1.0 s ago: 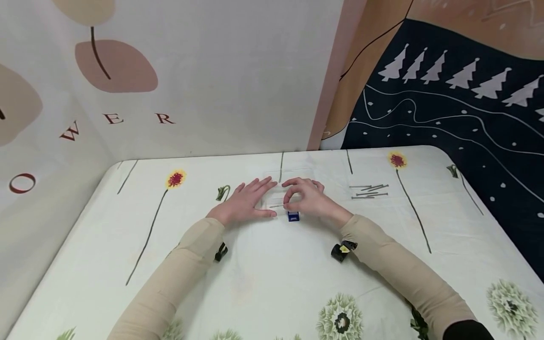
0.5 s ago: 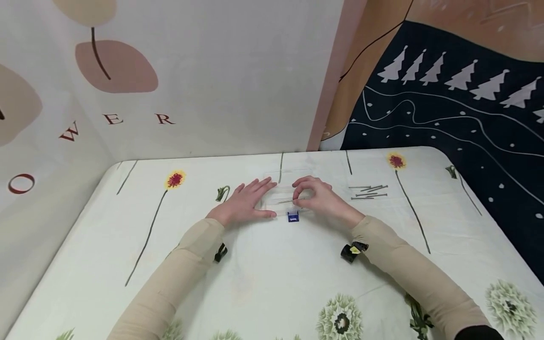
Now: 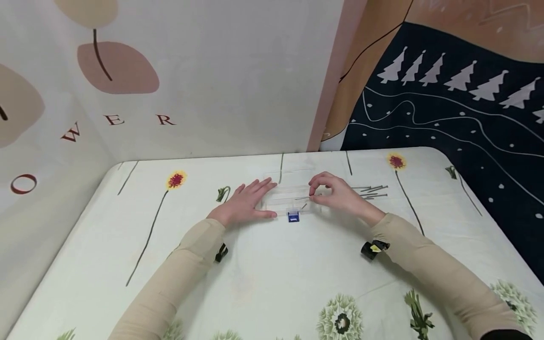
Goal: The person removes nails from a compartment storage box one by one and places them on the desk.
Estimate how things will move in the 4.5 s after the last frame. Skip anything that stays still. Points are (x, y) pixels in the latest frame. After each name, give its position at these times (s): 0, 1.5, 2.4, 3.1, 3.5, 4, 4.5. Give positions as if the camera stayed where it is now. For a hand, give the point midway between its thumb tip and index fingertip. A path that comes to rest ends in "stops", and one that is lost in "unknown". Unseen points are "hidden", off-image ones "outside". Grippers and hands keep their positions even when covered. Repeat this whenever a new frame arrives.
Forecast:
long steel nail: (302, 197) (350, 196) (365, 195) (376, 209) (376, 209) hidden hidden
right hand: (304, 197) (352, 195) (369, 197) (366, 194) (348, 194) (328, 194) (309, 196)

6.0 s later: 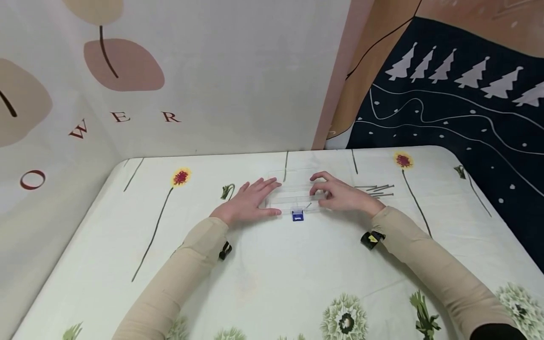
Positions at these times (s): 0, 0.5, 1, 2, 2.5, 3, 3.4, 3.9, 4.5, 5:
thin steel nail: hidden hidden hidden hidden (316, 197) (318, 194) (326, 187) (336, 187) (338, 195) (338, 195)
right hand: (309, 200) (308, 200) (309, 200) (309, 200) (307, 199) (311, 195) (319, 187) (329, 187) (333, 185) (325, 187)

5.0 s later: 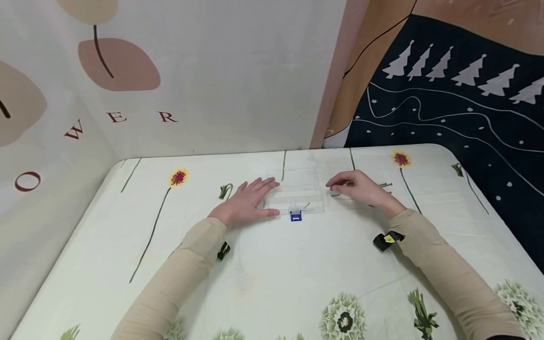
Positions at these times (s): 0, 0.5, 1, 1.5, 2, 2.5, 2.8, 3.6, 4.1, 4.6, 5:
short steel nail: (307, 205) (307, 205) (307, 205) (306, 205) (306, 205) (305, 205) (305, 205) (304, 206) (305, 206) (301, 204) (295, 203)
right hand: (323, 186) (314, 194) (308, 201) (306, 206) (305, 207) (302, 210) (301, 209) (301, 209) (302, 209) (299, 207) (293, 206)

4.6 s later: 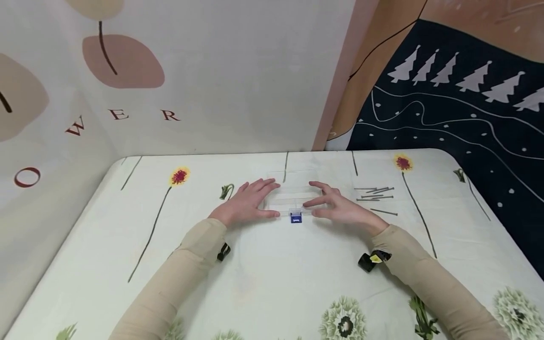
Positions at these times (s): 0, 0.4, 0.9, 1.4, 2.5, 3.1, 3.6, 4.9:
short steel nail: (303, 206) (297, 205) (300, 207) (299, 208) (326, 193) (338, 197) (340, 196) hidden
right hand: (301, 209) (295, 208) (293, 208) (293, 208) (323, 191) (335, 194) (341, 194) (313, 203)

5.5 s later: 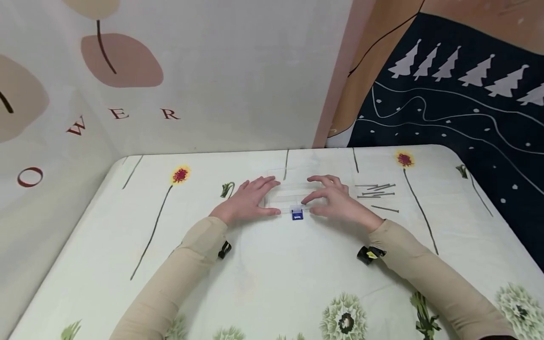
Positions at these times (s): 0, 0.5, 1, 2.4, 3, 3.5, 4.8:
right hand: (300, 207) (301, 211) (307, 211) (310, 209) (318, 204) (318, 205) (309, 211)

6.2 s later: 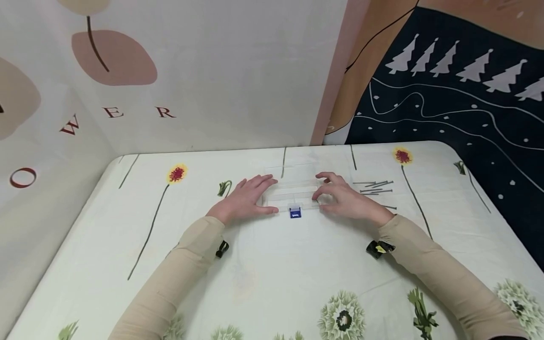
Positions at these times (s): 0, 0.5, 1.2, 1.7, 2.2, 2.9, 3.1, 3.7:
short steel nail: (314, 200) (317, 202) (307, 201) (305, 202) stops

